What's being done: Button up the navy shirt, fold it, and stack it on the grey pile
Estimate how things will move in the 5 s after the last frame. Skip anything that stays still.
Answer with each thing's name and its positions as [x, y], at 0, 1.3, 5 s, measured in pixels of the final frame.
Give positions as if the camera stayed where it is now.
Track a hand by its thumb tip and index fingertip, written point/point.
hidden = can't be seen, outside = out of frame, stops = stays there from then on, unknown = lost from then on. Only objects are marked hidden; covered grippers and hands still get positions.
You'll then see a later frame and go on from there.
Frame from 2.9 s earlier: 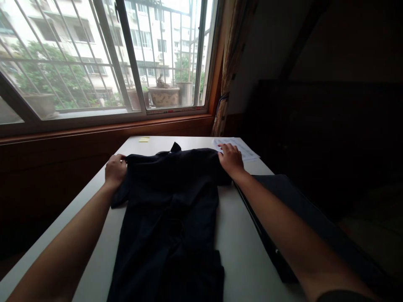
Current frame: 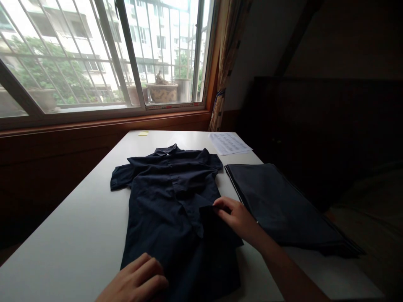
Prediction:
navy short-sleeved shirt: [173, 208] [176, 209] [163, 231]
left hand: [155, 287]/[166, 287] [164, 245]/[173, 247] unknown
right hand: [216, 209]/[214, 210] [209, 195]/[207, 194] unknown

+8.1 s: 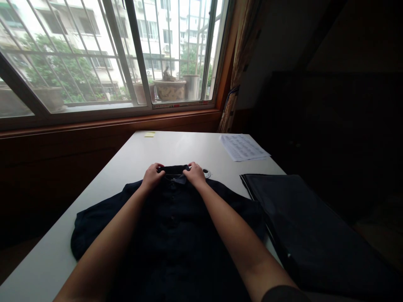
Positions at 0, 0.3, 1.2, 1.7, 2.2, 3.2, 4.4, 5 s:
navy short-sleeved shirt: [173, 237] [173, 238] [174, 243] [174, 246] [174, 248] [173, 249] [172, 245] [171, 244]
left hand: [163, 172]/[164, 168] [161, 177]/[165, 168] [182, 184]/[183, 185] [179, 185]/[177, 187] [180, 185]/[181, 182] [179, 178]/[177, 179] [156, 178]/[162, 170] [155, 181]/[156, 181]
right hand: [186, 171]/[188, 166] [188, 170]/[187, 167] [190, 186]/[189, 184] [189, 187]/[189, 186] [189, 188]/[188, 181] [184, 190]/[188, 183] [194, 179]/[191, 172] [195, 192]/[192, 189]

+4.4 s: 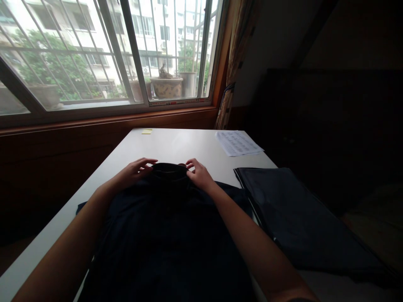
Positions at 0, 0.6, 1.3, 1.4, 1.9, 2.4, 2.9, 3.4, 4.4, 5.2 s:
navy short-sleeved shirt: [167, 233] [167, 233] [167, 224] [168, 227] [167, 224] [166, 227] [167, 227] [167, 227] [164, 226] [149, 229]
left hand: [152, 171]/[157, 163] [150, 174]/[152, 174] [155, 158]/[155, 154] [156, 161]/[155, 157] [128, 182]/[124, 182] [135, 180]/[137, 175] [156, 178]/[153, 167] [131, 176]/[129, 169] [105, 192]/[103, 187] [94, 208]/[99, 193]
right hand: [189, 172]/[185, 166] [189, 185]/[186, 181] [181, 157]/[182, 151] [183, 159]/[183, 157] [214, 180]/[219, 181] [211, 175]/[211, 173] [183, 178]/[186, 168] [216, 179]/[218, 173] [228, 186]/[230, 182] [169, 229]/[170, 207]

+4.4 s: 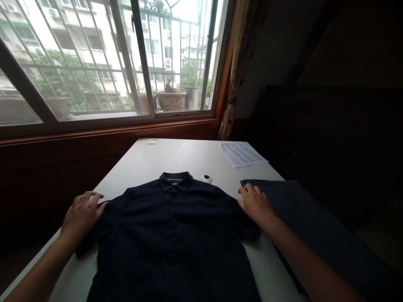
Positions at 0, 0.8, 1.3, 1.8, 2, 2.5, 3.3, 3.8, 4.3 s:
navy short-sleeved shirt: [171, 242] [154, 245] [158, 246] [156, 243] [157, 243] [158, 243] [165, 247] [165, 245] [173, 234]
left hand: [112, 204]/[110, 198] [100, 220]/[105, 204] [143, 203]/[148, 193] [207, 204]/[209, 192] [208, 200]/[209, 189] [209, 200]/[210, 188] [148, 194]/[147, 183] [146, 183]/[144, 184] [152, 177]/[151, 176]
right hand: [237, 199]/[238, 195] [178, 246]/[179, 221] [233, 232]/[235, 225] [239, 253]/[232, 242] [246, 247]/[236, 242] [257, 259]/[247, 255] [196, 197]/[196, 187] [207, 189]/[212, 189] [210, 178]/[215, 181]

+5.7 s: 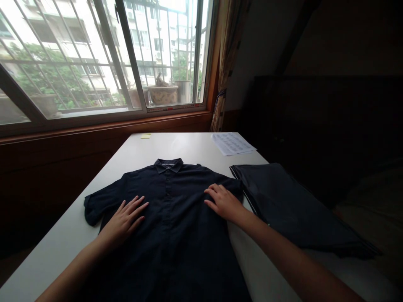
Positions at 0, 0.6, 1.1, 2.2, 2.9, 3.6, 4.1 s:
navy short-sleeved shirt: [167, 226] [166, 228] [168, 220] [170, 217] [170, 223] [171, 214] [170, 210]
left hand: [141, 217]/[148, 203] [142, 194]/[138, 185] [146, 179]/[142, 172] [135, 184]/[136, 175] [127, 192]/[129, 184] [154, 160]/[154, 157] [159, 161]/[156, 160]
right hand: [207, 200]/[206, 192] [204, 188]/[204, 181] [205, 176]/[206, 169] [214, 173]/[216, 166] [203, 177]/[200, 173] [187, 161]/[188, 157] [184, 159]/[190, 162]

